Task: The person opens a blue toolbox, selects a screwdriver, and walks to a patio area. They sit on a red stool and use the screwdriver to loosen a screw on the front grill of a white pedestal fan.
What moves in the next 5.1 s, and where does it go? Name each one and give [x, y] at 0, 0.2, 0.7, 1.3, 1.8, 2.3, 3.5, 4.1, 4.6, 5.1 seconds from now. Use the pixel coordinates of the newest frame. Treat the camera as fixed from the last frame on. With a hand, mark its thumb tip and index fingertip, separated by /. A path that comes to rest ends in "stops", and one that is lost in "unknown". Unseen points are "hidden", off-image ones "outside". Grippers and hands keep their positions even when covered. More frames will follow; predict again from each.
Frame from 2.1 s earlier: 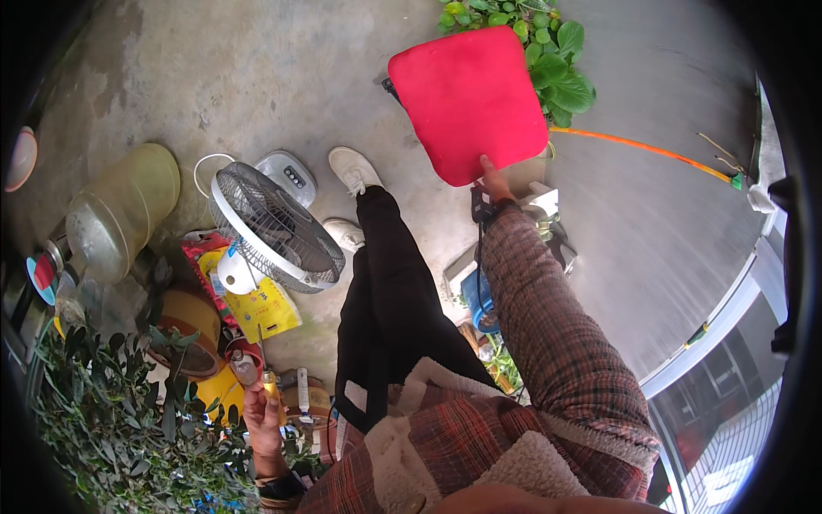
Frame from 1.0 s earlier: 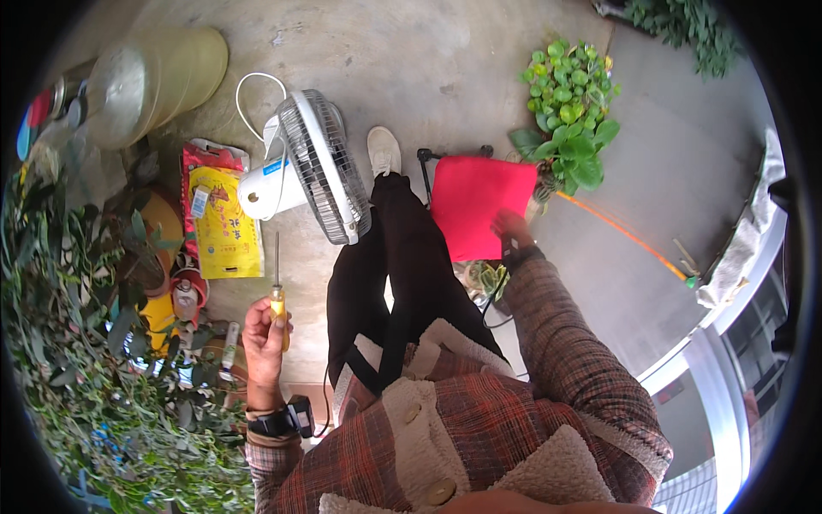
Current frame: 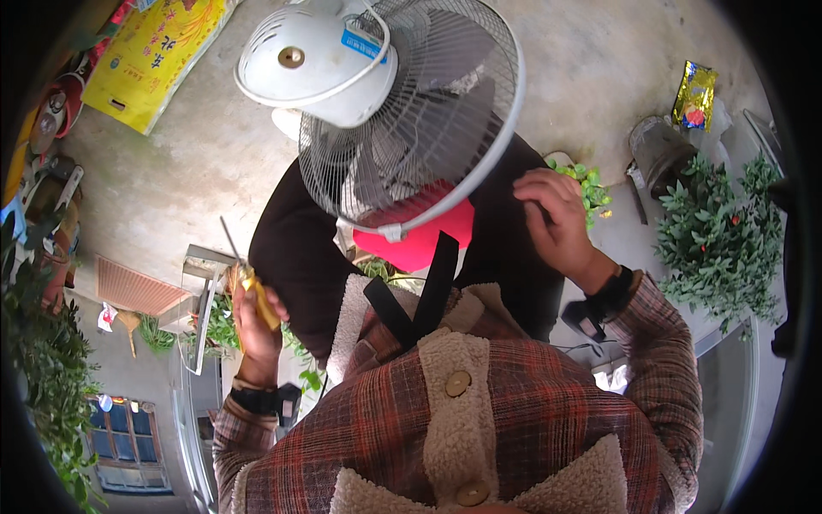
yellow-handled screwdriver: [248, 276] [239, 283] [239, 271] [278, 241] [338, 233] [345, 228] [399, 207] [401, 208] [407, 203] [394, 209]
left hand: [247, 288]/[258, 280] [240, 295]/[247, 283] [245, 281]/[245, 264] [289, 256]/[274, 249] [336, 245]/[324, 240] [335, 232]/[322, 228] [383, 204]/[373, 196] [386, 205]/[377, 196] [393, 203]/[380, 190] [381, 208]/[362, 206]
right hand: [531, 205]/[523, 197] [552, 193]/[543, 186] [546, 181]/[538, 177] [539, 174]/[538, 162] [409, 189]/[392, 197] [452, 159]/[440, 156] [520, 129]/[524, 122] [522, 128]/[525, 123] [518, 134]/[526, 123] [511, 133]/[526, 137]

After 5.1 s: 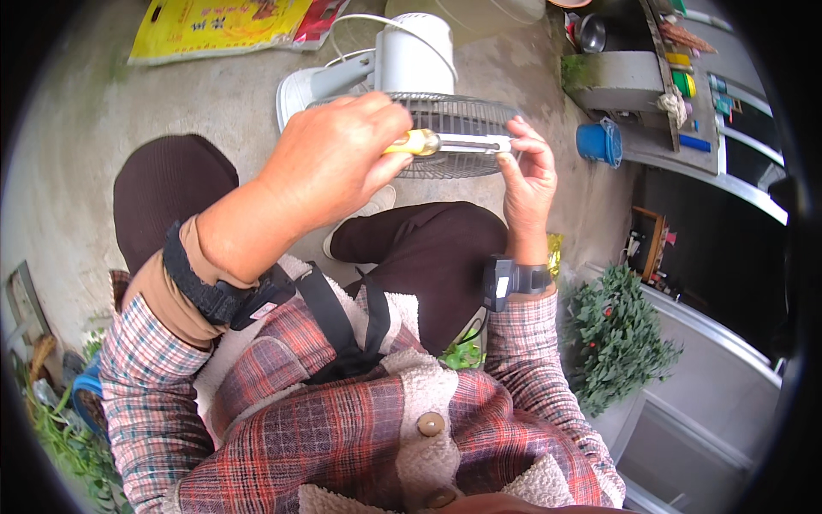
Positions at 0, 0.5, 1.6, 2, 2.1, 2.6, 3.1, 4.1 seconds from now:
yellow-handled screwdriver: [430, 143] [375, 163] [358, 170] [359, 170] [362, 169] [366, 170] [368, 170] [345, 184]
left hand: [398, 157]/[396, 133] [355, 182]/[360, 160] [339, 189]/[328, 168] [342, 197]/[335, 179] [344, 193]/[337, 174] [350, 189]/[341, 170] [351, 191]/[342, 169] [326, 205]/[315, 185]
right hand: [493, 154]/[509, 146] [460, 162]/[474, 154] [454, 170]/[464, 160] [455, 164]/[467, 155] [457, 164]/[470, 154] [461, 162]/[471, 155] [458, 164]/[470, 148] [450, 167]/[455, 167]

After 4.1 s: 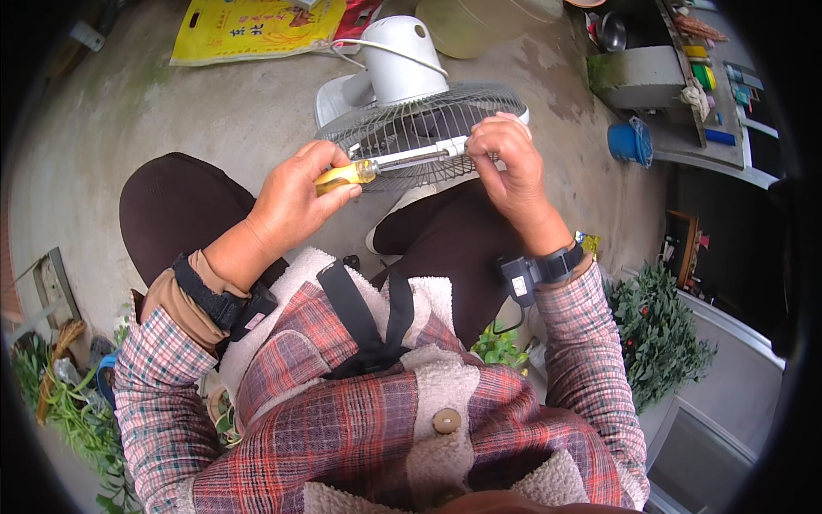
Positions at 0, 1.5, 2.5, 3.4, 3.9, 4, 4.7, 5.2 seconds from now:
yellow-handled screwdriver: [370, 170] [370, 167] [364, 166] [415, 130] [459, 117] [470, 117] [480, 120] [483, 118]
left hand: [352, 191]/[341, 171] [349, 188]/[335, 166] [348, 186]/[338, 164] [378, 153]/[378, 126] [430, 129]/[436, 102] [436, 130]/[440, 104] [451, 128]/[454, 112] [445, 122]/[451, 113]
right hand: [471, 150]/[475, 148] [472, 152]/[475, 148] [472, 148]/[476, 150] [496, 138]/[502, 120] [546, 142]/[553, 126] [548, 142]/[555, 127] unknown

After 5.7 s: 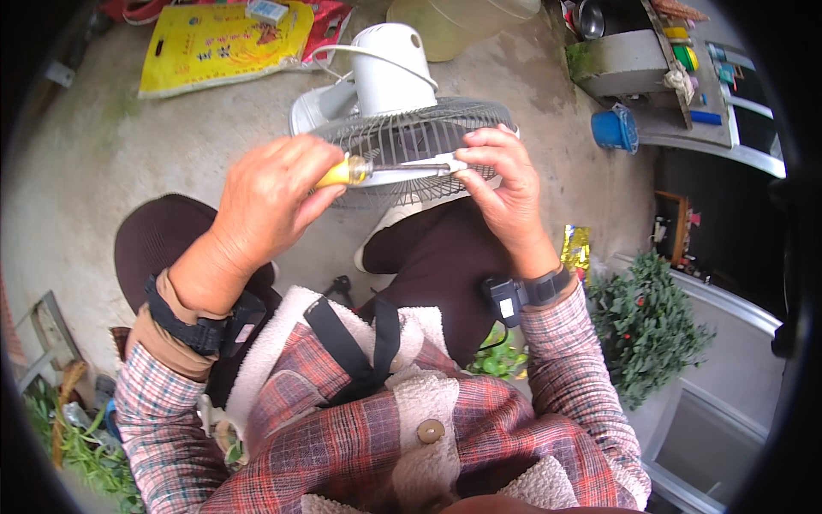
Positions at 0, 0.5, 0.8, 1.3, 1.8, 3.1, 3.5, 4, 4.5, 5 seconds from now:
yellow-handled screwdriver: [363, 168] [325, 184] [318, 181] [315, 185] [317, 192] stops
left hand: [334, 184]/[336, 159] [308, 201]/[305, 180] [304, 199]/[299, 179] [305, 201]/[300, 181] [308, 209]/[301, 186] [315, 209]/[305, 186] [314, 211]/[307, 187] [314, 204]/[297, 181] [317, 214]/[304, 191] [314, 213]/[304, 192]
right hand: [458, 173]/[460, 156] [439, 177]/[442, 152] [427, 164]/[423, 145] [430, 171]/[423, 150] [425, 169]/[421, 152] [427, 171]/[426, 147] [425, 173]/[422, 152] stops

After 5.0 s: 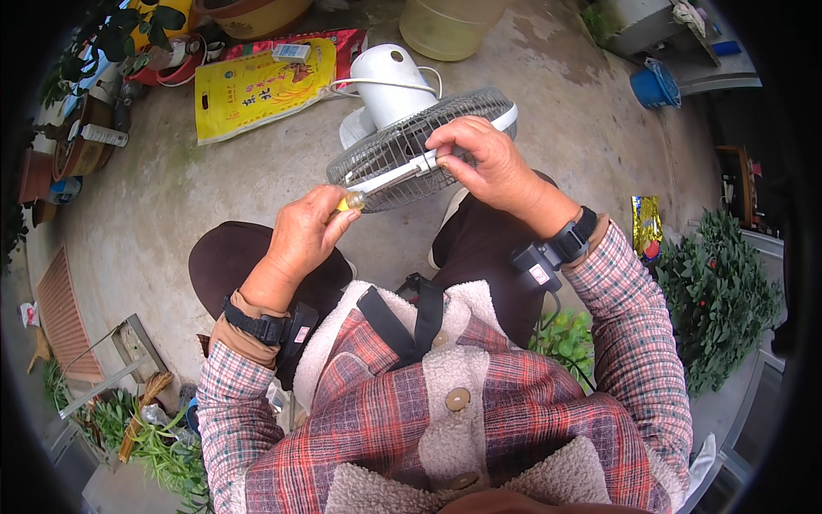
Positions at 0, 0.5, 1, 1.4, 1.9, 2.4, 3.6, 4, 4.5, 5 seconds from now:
yellow-handled screwdriver: [356, 199] [356, 198] [358, 195] [344, 195] [329, 200] [332, 202] [333, 200] [332, 200] [336, 199] [340, 197]
left hand: [357, 215]/[346, 199] [353, 213]/[345, 198] [358, 211]/[347, 195] [346, 211]/[331, 194] [331, 213]/[322, 195] [333, 220]/[327, 197] [337, 208]/[329, 193] [334, 210]/[324, 195] [337, 206]/[330, 191] [342, 210]/[330, 190]

